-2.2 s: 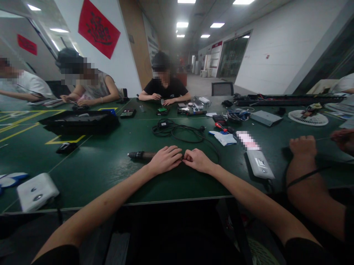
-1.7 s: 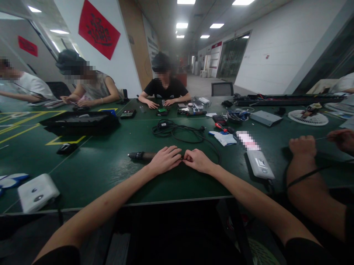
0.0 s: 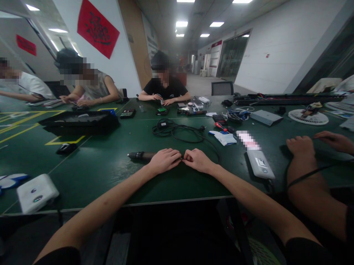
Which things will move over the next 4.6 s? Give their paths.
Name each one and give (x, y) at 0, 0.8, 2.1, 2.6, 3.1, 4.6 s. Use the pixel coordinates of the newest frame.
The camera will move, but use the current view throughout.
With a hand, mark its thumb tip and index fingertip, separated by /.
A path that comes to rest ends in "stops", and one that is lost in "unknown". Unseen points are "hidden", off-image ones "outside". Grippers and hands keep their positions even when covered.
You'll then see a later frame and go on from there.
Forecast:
electric screwdriver: (150, 157) (150, 156) (151, 156) (150, 157) (126, 151) (141, 150)
left hand: (180, 162)/(181, 158) (180, 161)/(182, 158) (180, 162)/(182, 158) (181, 161)/(182, 159) (154, 142)/(155, 141) (167, 153)/(166, 148)
right hand: (185, 161)/(186, 160) (185, 161)/(186, 160) (185, 161)/(186, 160) (183, 160)/(185, 160) (187, 154)/(184, 151) (185, 160)/(184, 154)

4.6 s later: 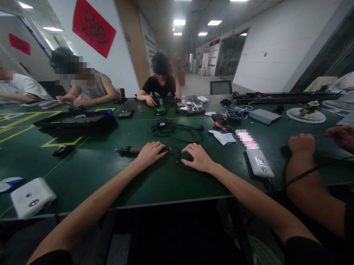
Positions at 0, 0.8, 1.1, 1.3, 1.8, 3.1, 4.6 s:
electric screwdriver: (140, 151) (149, 154) stops
left hand: (166, 153)/(166, 148) (176, 157)/(177, 152) (176, 157)/(176, 153) (174, 157)/(176, 153) (177, 156)/(177, 154) (176, 157)/(177, 153) (176, 157)/(183, 149)
right hand: (184, 160)/(184, 154) (187, 161)/(187, 161) (184, 161)/(185, 161) (184, 159)/(185, 159) stops

